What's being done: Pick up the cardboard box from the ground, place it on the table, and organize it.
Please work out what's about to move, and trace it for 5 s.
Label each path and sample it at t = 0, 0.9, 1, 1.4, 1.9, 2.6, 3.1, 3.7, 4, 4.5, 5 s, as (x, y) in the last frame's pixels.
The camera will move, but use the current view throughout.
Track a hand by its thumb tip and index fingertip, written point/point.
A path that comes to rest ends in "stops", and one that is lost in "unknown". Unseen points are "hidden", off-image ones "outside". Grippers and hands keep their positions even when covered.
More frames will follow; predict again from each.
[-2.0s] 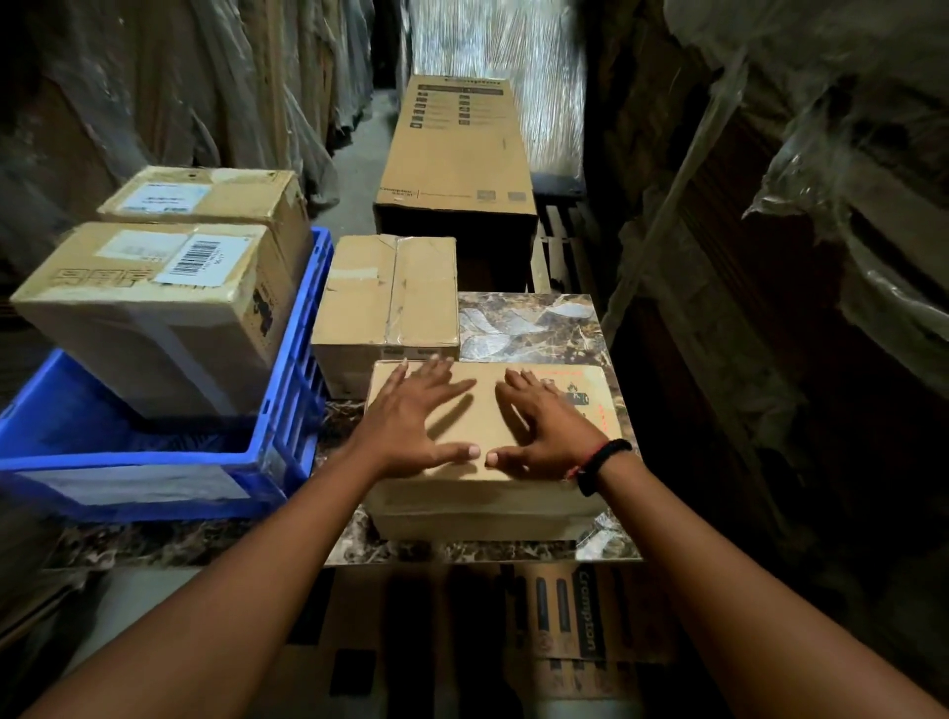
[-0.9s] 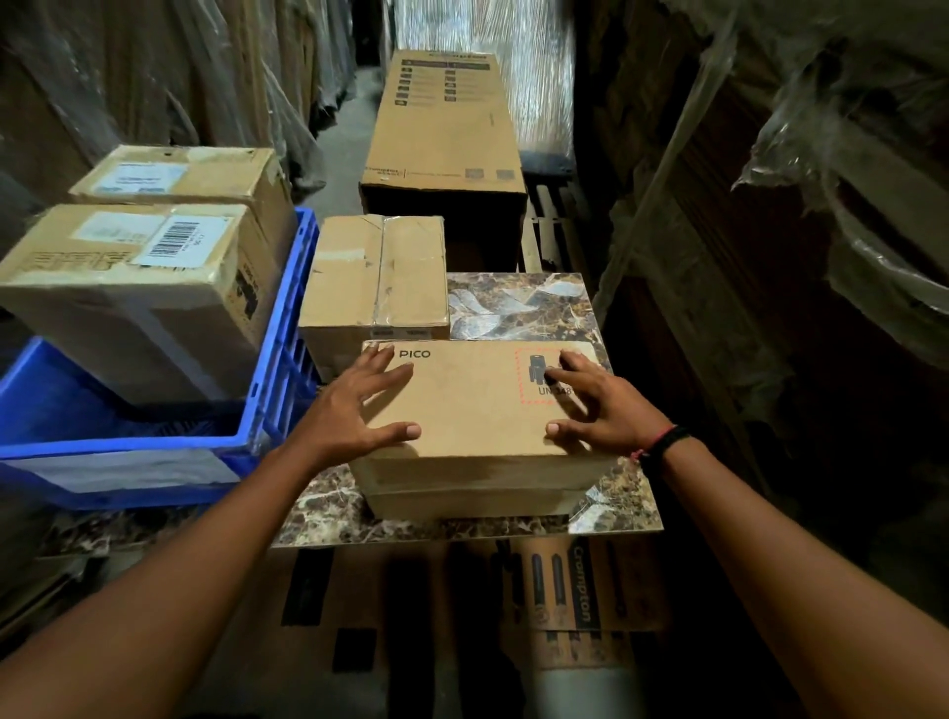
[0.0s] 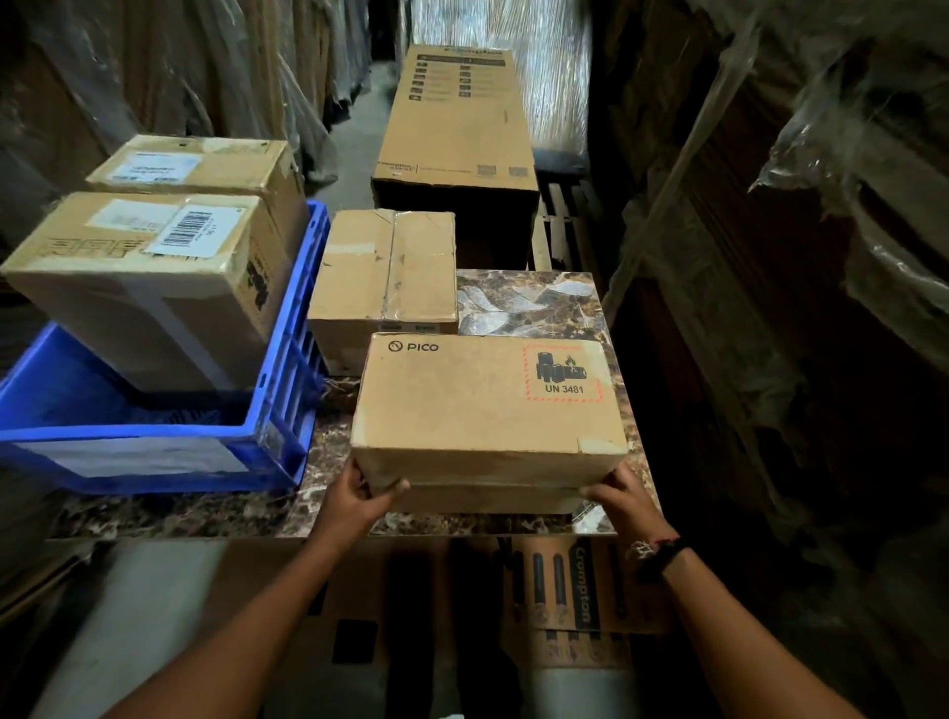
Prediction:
left hand: (415, 486)/(386, 453) (408, 396)/(393, 403) (410, 392)/(396, 397) (421, 403)/(398, 403) (460, 460)/(464, 359) (408, 467)/(423, 362) (392, 492)/(410, 377) (407, 507)/(393, 477) (407, 438)/(388, 433) (415, 358)/(387, 391) (477, 383)/(466, 327)
right hand: (572, 484)/(577, 454) (578, 397)/(577, 398) (573, 394)/(573, 391) (554, 404)/(570, 395) (506, 449)/(501, 364) (557, 431)/(543, 378) (564, 479)/(554, 395) (562, 509)/(574, 467) (578, 442)/(588, 437) (586, 360)/(594, 395) (507, 385)/(533, 326)

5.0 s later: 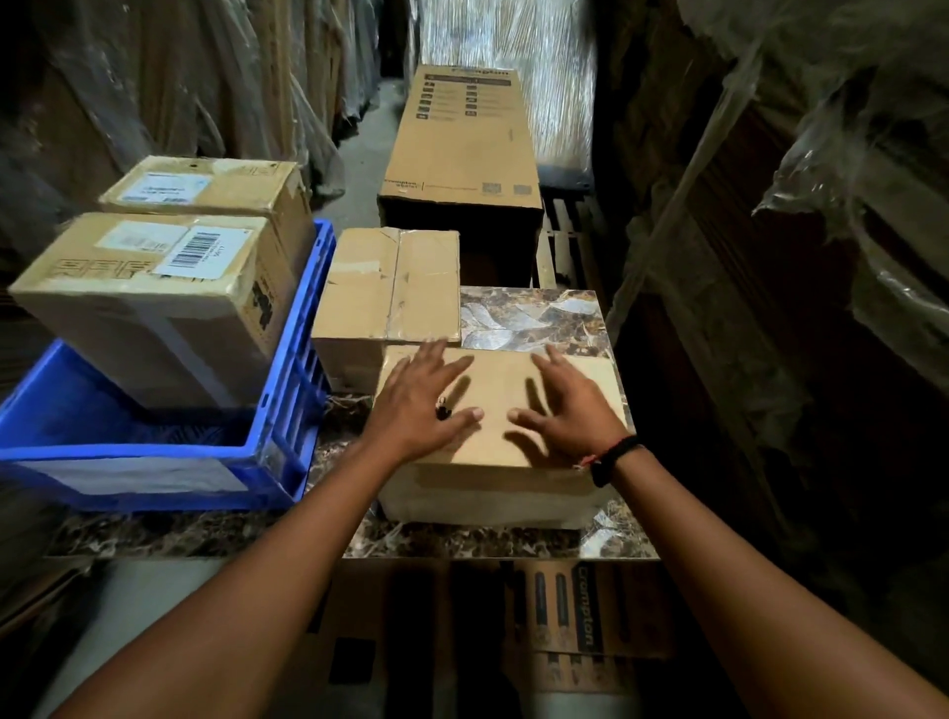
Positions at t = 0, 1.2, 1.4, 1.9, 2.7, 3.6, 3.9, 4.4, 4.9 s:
PICO cardboard box with pale tape: (497, 431) (497, 431) (497, 431) (499, 436) (526, 396) (508, 398) stops
left hand: (478, 407)/(468, 350) (433, 404)/(427, 361) (430, 397)/(431, 356) (387, 398)/(385, 406) (409, 412)/(408, 430) (492, 362)/(482, 295) (500, 388)/(506, 330) (481, 384)/(477, 333) (490, 374)/(488, 323)
right hand: (508, 409)/(535, 350) (572, 421)/(573, 389) (569, 416)/(572, 385) (580, 489)/(585, 480) (512, 396)/(556, 353) (514, 361)/(534, 306) (511, 371)/(528, 316) (550, 392)/(552, 356) (546, 367)/(543, 336)

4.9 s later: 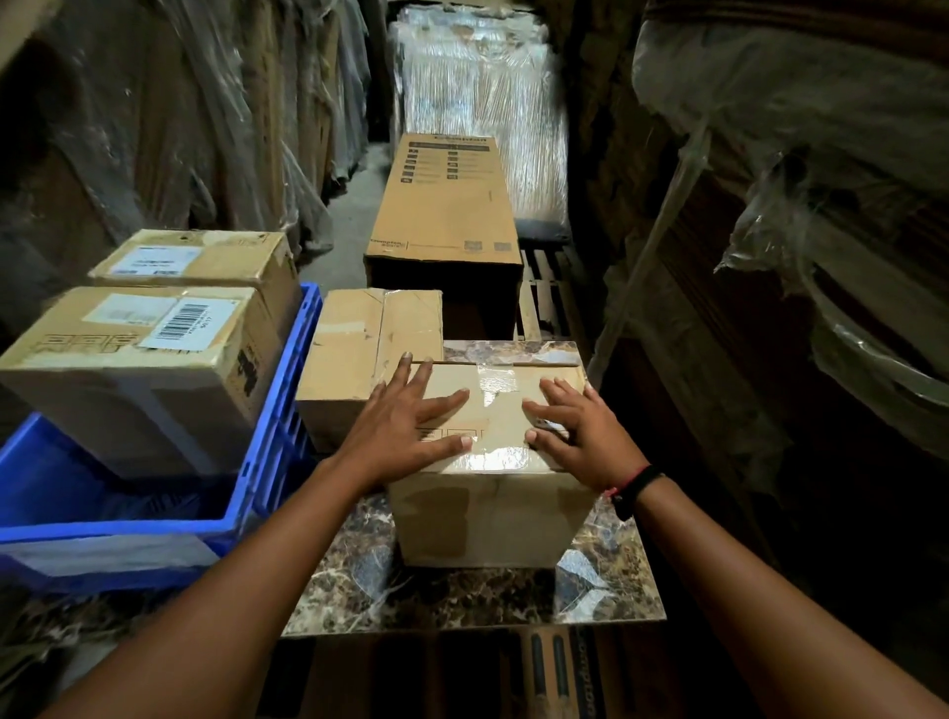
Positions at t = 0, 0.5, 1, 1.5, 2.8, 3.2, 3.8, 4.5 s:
PICO cardboard box with pale tape: (489, 460) (489, 460) (489, 460) (496, 461) (517, 548) (510, 570) (502, 511) (488, 484)
left hand: (470, 439)/(467, 386) (397, 498)/(390, 441) (403, 375)/(424, 411) (389, 514)/(402, 476) (393, 475)/(411, 479) (355, 452)/(398, 513) (385, 438)/(427, 457) (410, 394)/(408, 412)
right hand: (525, 429)/(522, 397) (617, 479)/(590, 463) (609, 367)/(568, 414) (587, 494)/(566, 483) (627, 493)/(580, 487) (647, 482)/(582, 472) (624, 427)/(569, 463) (560, 427)/(539, 426)

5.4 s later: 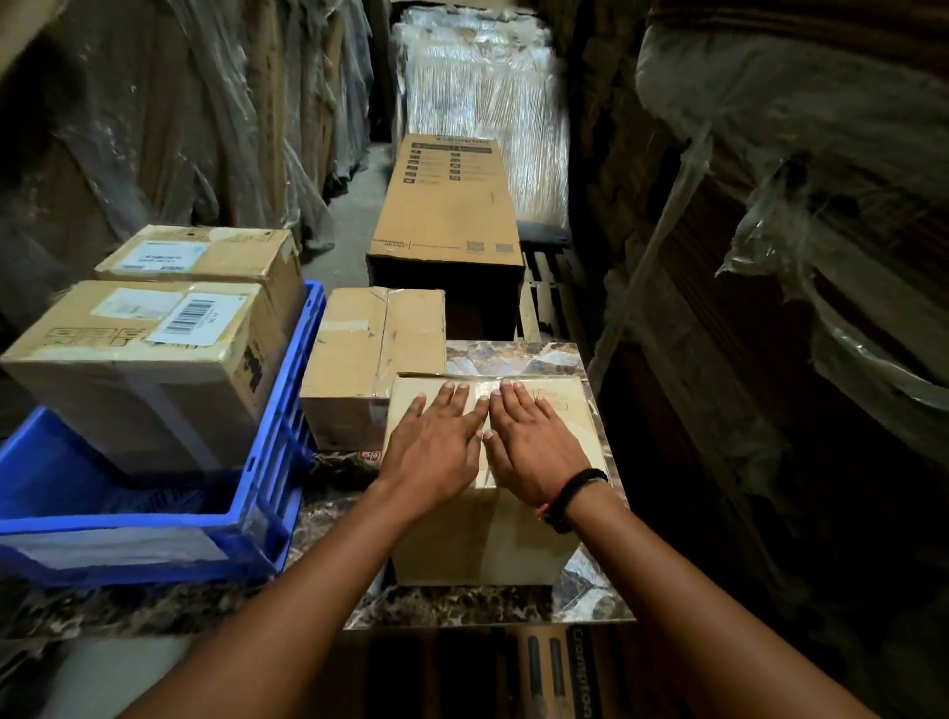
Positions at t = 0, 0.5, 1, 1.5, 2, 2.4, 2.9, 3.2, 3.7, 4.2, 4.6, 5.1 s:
PICO cardboard box with pale tape: (492, 474) (492, 474) (492, 474) (492, 474) (521, 489) (546, 490) (540, 431) (531, 393) (519, 367) (515, 357) (513, 354) (514, 350)
left hand: (481, 425)/(487, 382) (452, 432)/(440, 386) (449, 440)/(435, 390) (451, 441)/(411, 381) (466, 489)/(436, 460) (502, 560)/(458, 479) (490, 494)/(465, 453) (480, 452)/(466, 429) (478, 437)/(467, 434) (474, 421)/(464, 434) (473, 417)/(464, 433) (418, 391)/(387, 424)
right hand: (489, 427)/(494, 384) (513, 443)/(533, 395) (530, 446)/(543, 401) (531, 441)/(558, 394) (590, 469)/(593, 467) (609, 534)/(641, 508) (593, 505)/(610, 467) (573, 466)/(594, 437) (560, 444)/(574, 422) (559, 433)/(573, 414) (551, 428)/(569, 411) (556, 380)/(590, 383)

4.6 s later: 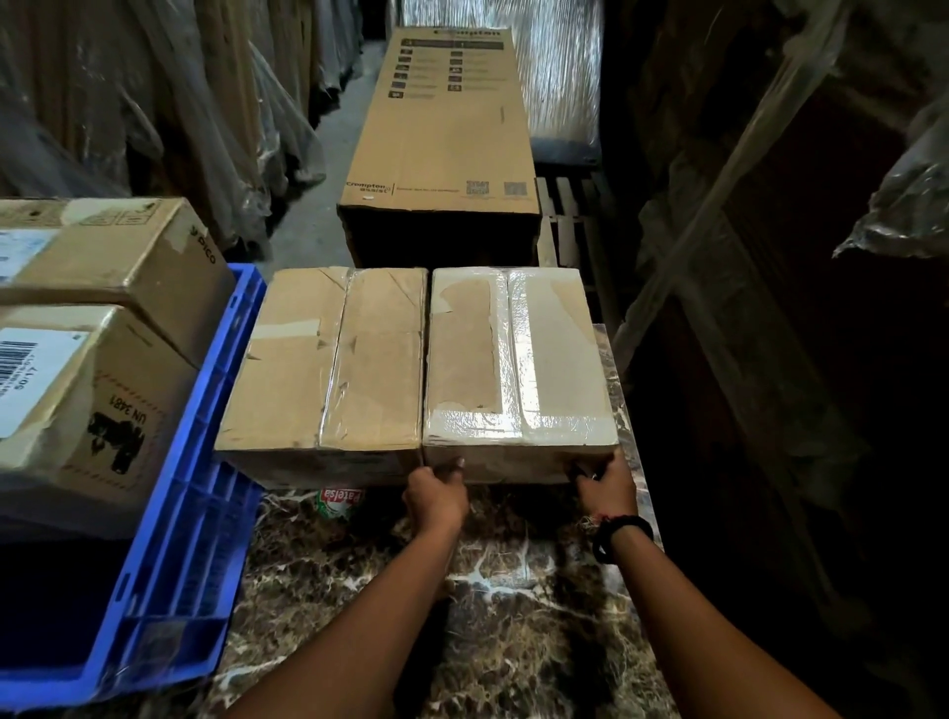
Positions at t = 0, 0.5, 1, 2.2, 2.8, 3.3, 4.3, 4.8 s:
PICO cardboard box with pale tape: (516, 375) (516, 377) (516, 377) (516, 397) stops
left hand: (460, 462)/(450, 480) (378, 444)/(345, 475) (362, 423)/(325, 451) outside outside outside outside outside
right hand: (567, 472)/(593, 443) (576, 420)/(625, 413) (568, 429)/(607, 415) outside/(369, 671) outside outside outside outside

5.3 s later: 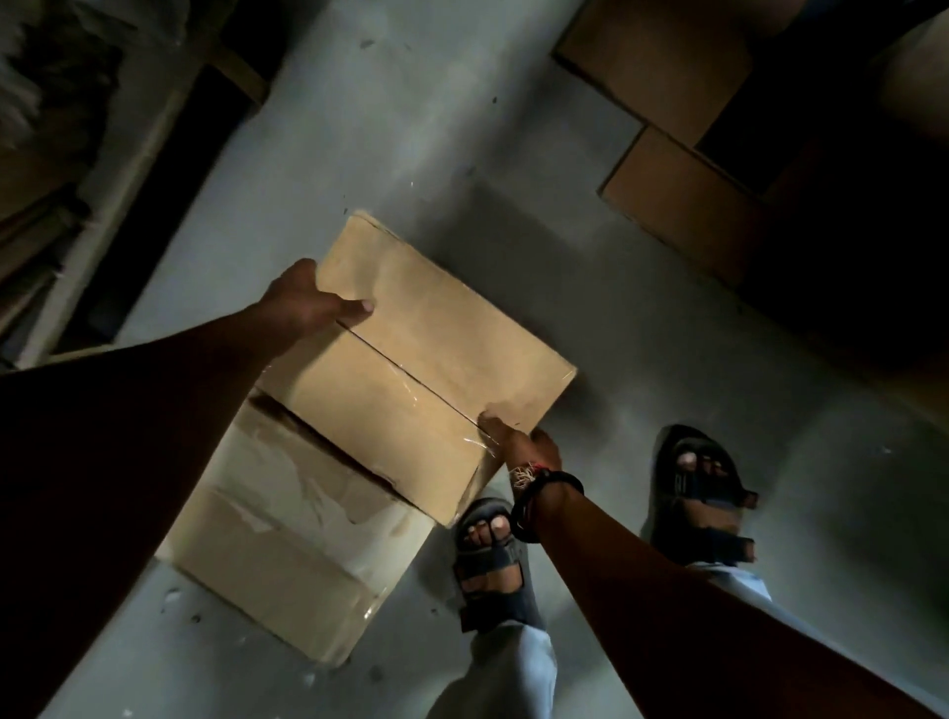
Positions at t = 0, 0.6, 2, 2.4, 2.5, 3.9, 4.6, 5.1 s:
plain tan cardboard box with clear tape: (418, 371) (447, 298) hidden hidden hidden hidden hidden hidden
left hand: (377, 306)/(336, 286) (357, 167)/(276, 180) unknown
right hand: (480, 416)/(504, 429) (605, 318)/(604, 343) unknown

